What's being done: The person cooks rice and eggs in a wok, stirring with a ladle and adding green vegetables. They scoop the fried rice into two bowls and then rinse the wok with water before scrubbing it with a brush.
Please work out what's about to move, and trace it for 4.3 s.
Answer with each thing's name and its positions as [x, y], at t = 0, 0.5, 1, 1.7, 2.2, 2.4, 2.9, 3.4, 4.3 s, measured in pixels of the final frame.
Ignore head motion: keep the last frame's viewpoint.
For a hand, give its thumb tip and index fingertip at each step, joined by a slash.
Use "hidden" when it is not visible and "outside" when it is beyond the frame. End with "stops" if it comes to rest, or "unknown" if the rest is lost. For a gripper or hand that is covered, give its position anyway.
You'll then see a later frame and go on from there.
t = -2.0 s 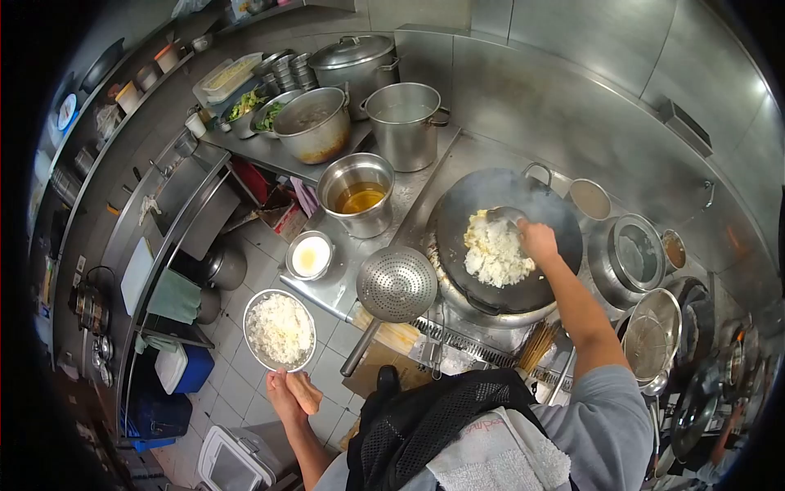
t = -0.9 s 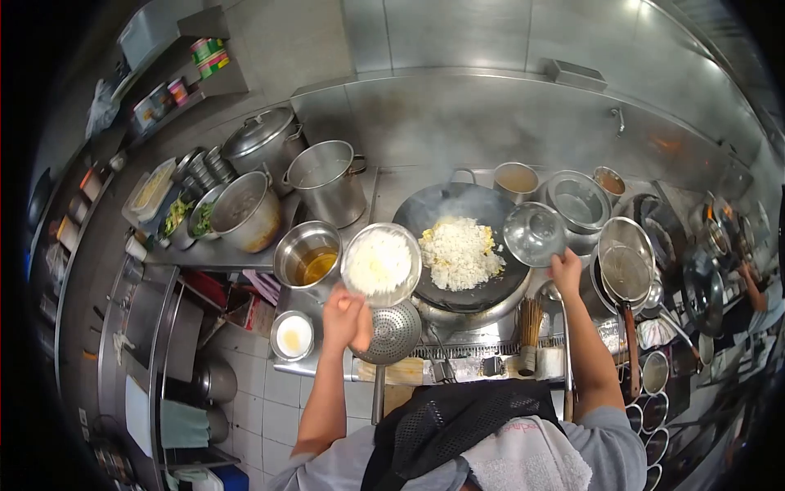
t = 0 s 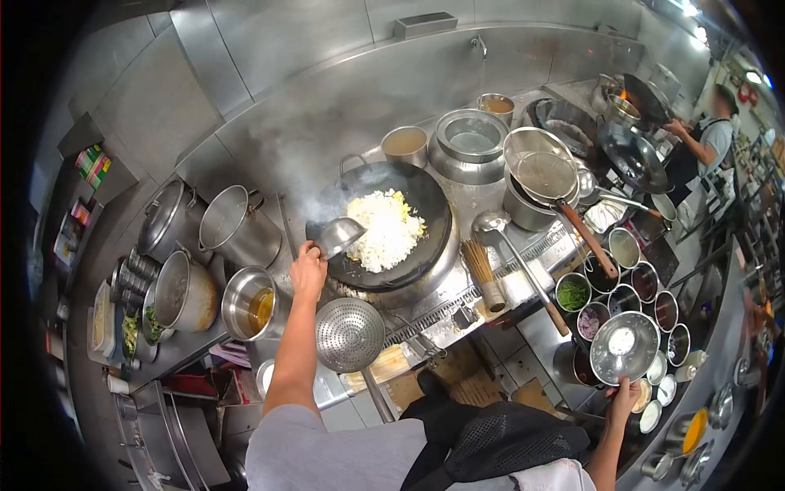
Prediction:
steel mixing bowl: [624, 347] [612, 418] outside hidden hidden hidden hidden hidden hidden
steel mixing bowl: [340, 236] [567, 355] outside outside stops
folded orange cloth: [440, 387] [513, 403] [601, 482] hidden hidden hidden hidden hidden [560, 446]
left hand: [321, 257]/[318, 254] [535, 376]/[533, 368] [610, 488]/[611, 483] [529, 453]/[521, 449] [513, 454]/[504, 453] [505, 454]/[495, 453] [507, 457]/[497, 457] [521, 458]/[512, 457] [578, 453]/[579, 430]
right hand: [625, 372]/[622, 374] [624, 445]/[621, 442] outside unknown

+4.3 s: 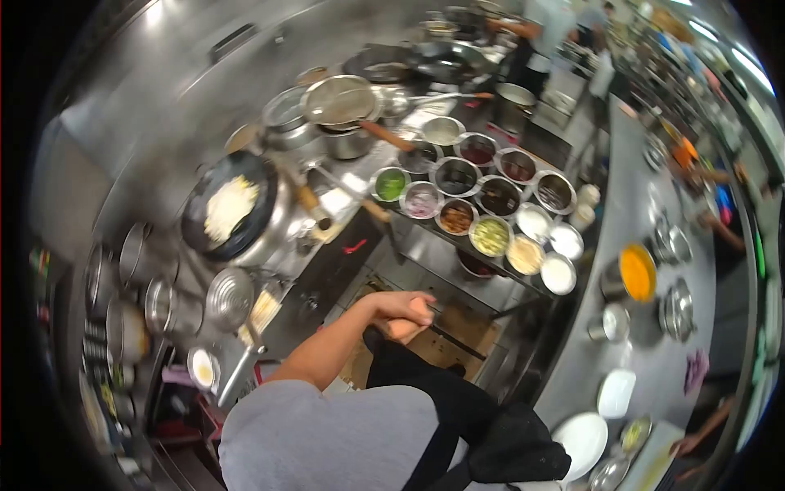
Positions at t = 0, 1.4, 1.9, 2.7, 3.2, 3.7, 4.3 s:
folded orange cloth: [407, 320] [227, 258] [238, 233] [234, 236] [230, 255] [231, 256] [227, 240]
long steel ladle with wooden grip: [343, 189] [235, 125] [206, 171] [220, 201] [215, 206] [220, 200] [198, 168]
large black wok: [228, 205] [228, 205] [192, 184] [184, 190] stops
left hand: [427, 320]/[434, 301] [218, 250]/[220, 249] [230, 225]/[233, 227] [223, 229]/[227, 230] [219, 243]/[218, 245] [222, 246]/[222, 247] [218, 231]/[222, 232]
right hand: [554, 428]/[558, 431] [276, 161]/[276, 147] [248, 176]/[239, 169] [277, 194]/[264, 188] [283, 201]/[263, 192] [277, 213]/[265, 203] [226, 136]/[225, 133]

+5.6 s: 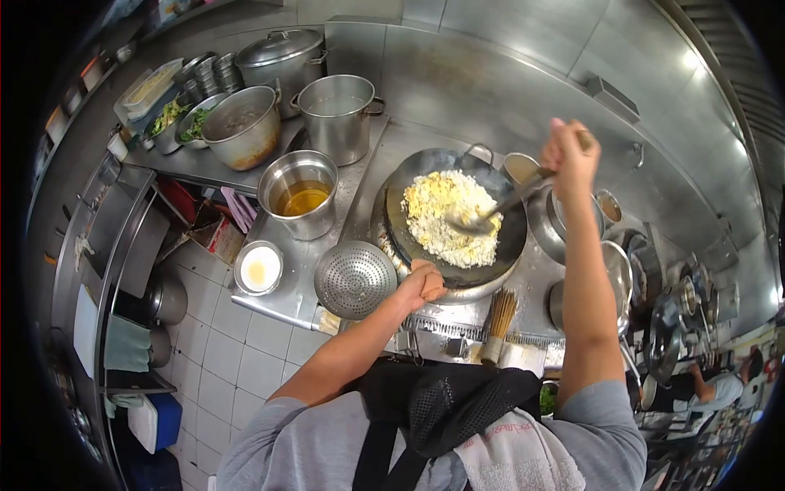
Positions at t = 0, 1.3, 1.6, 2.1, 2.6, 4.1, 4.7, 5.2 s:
folded orange cloth: [429, 281] [426, 282] [429, 281] [428, 279] [429, 280] [417, 311] [423, 292] [431, 282]
long steel ladle with wooden grip: [509, 201] [546, 208] [499, 197] [531, 201] [492, 191] [563, 232] [556, 221] [511, 183]
large black wok: [455, 217] [460, 218] [460, 217] [459, 216] [458, 215] [462, 236] [458, 224] [457, 217]
left hand: [433, 262]/[436, 267] [432, 263]/[433, 267] [435, 266]/[434, 268] [435, 262]/[434, 263] [435, 257]/[437, 260] [422, 292]/[422, 293] [427, 267]/[427, 272] [441, 257]/[438, 266]
right hand: [558, 117]/[566, 144] [621, 88]/[623, 122] [534, 124]/[545, 146] [553, 113]/[564, 135] [492, 133]/[504, 150] [614, 89]/[617, 125] [644, 100]/[646, 130] [569, 98]/[582, 127]

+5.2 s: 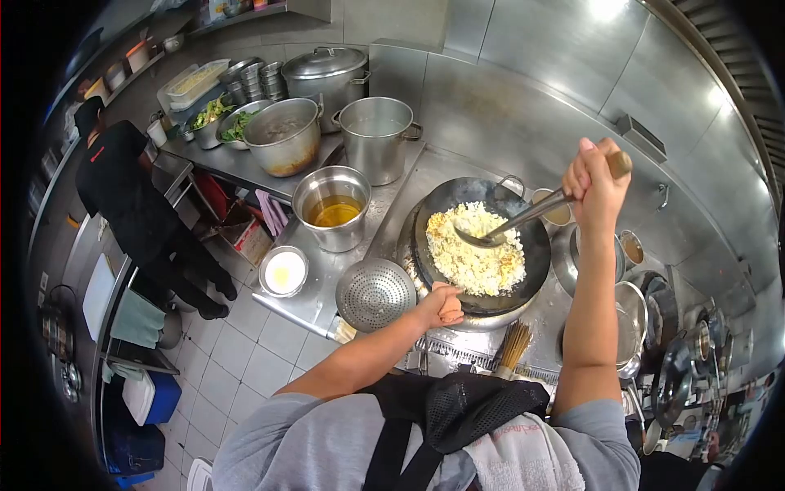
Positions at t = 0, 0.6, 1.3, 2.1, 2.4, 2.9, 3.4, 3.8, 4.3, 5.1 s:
folded orange cloth: [449, 306] [448, 304] [450, 306] [437, 337] [424, 351] [448, 322] [446, 306] stops
long steel ladle with wooden grip: [527, 215] [505, 223] [528, 230] [545, 243] [526, 231] [512, 258] [580, 241] [531, 219] [510, 244] [492, 283]
large black wok: [481, 245] [479, 243] [486, 242] [494, 262] [495, 274] [497, 269] [485, 251] [483, 245] [478, 241] [487, 241]
left hand: [461, 283]/[457, 291] [457, 293]/[457, 296] [458, 294]/[456, 296] [448, 316]/[446, 317] [435, 335]/[434, 337] [454, 306]/[452, 308] [455, 291]/[455, 292] [455, 289]/[456, 293] [451, 287]/[451, 290] [452, 288]/[454, 297]
right hand: [585, 138]/[596, 165] [502, 153]/[511, 168] [579, 172]/[587, 190] [624, 157]/[630, 185] [582, 169]/[587, 190] [565, 162]/[577, 184] [700, 142]/[703, 179] [586, 154]/[596, 180] [549, 177]/[556, 196] [472, 435]/[473, 431]

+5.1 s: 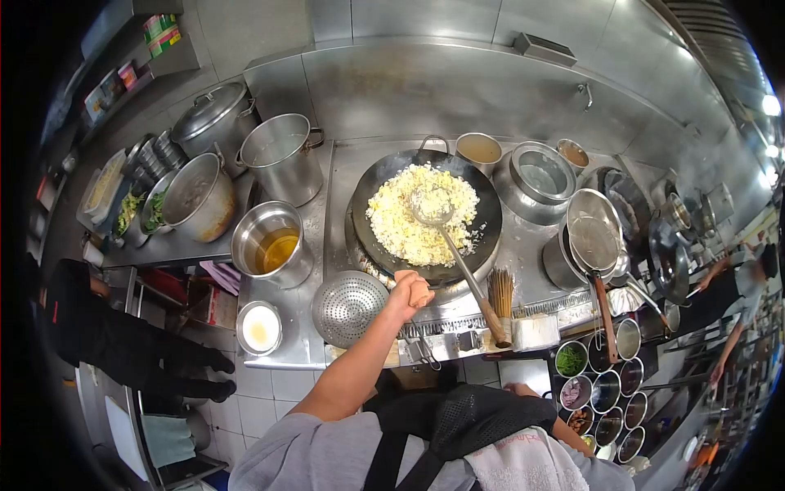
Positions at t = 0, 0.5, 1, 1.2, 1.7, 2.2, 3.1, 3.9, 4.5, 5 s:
folded orange cloth: [418, 292] [402, 325] [405, 327] [405, 329] [405, 327] [412, 328] [418, 289] [388, 334] [418, 288] [422, 303]
long steel ladle with wooden grip: [451, 249] [452, 273] [454, 273] [453, 272] [453, 273] [458, 275] [475, 244] [446, 192] [440, 214] [455, 217]
large black wok: [426, 216] [467, 221] [466, 227] [465, 227] [464, 227] [471, 229] [447, 216] [421, 219] [430, 220] [437, 231]
left hand: [416, 271]/[421, 279] [408, 313]/[406, 309] [407, 310]/[405, 310] [406, 310]/[404, 315] [408, 312]/[403, 312] [412, 312]/[413, 314] [421, 272]/[417, 269] [398, 328]/[398, 324] [423, 271]/[422, 273] [423, 284]/[425, 287]
right hand: [503, 393]/[502, 389] [508, 352]/[508, 345] unknown

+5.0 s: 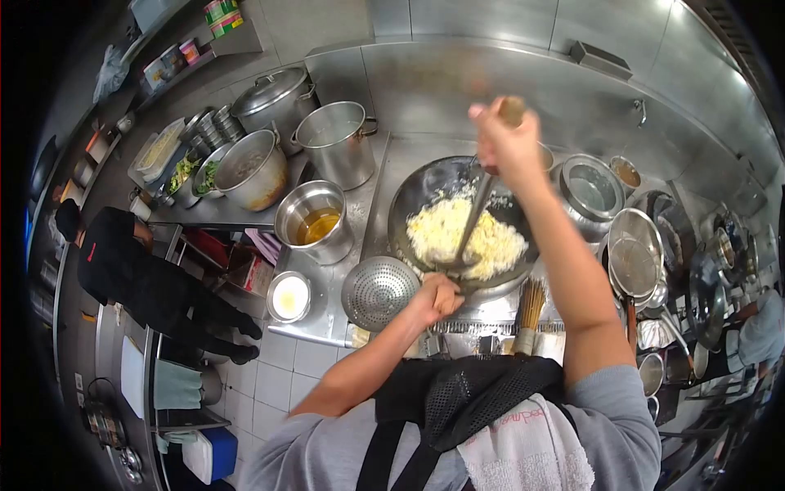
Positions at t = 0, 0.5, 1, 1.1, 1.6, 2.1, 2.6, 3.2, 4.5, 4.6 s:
folded orange cloth: [444, 297] [432, 320] [433, 304] [439, 285] [415, 329] [385, 314] [409, 307] [444, 281] [426, 341] [432, 310]
long steel ladle with wooden grip: [476, 211] [523, 209] [506, 204] [512, 193] [450, 168] [462, 184] [508, 185] [509, 202] [512, 203] [512, 210]
large black wok: [464, 226] [461, 235] [455, 224] [454, 216] [449, 211] [449, 211] [449, 211] [463, 213] [454, 243] [456, 229]
left hand: [449, 279]/[450, 282] [435, 301]/[438, 305] [433, 285]/[435, 286] [441, 266]/[444, 270] [421, 311]/[428, 313] [380, 292]/[399, 288] [418, 301]/[419, 297] [449, 259]/[450, 266] [433, 325]/[435, 323] [432, 289]/[433, 290]
right hand: [474, 104]/[493, 126] [548, 51]/[575, 92] [553, 83]/[574, 110] [589, 45]/[606, 77] [481, 99]/[504, 118] [471, 126]/[484, 139] [554, 109]/[566, 130] [569, 154]/[575, 173] [546, 119]/[563, 144] [547, 100]/[566, 122]

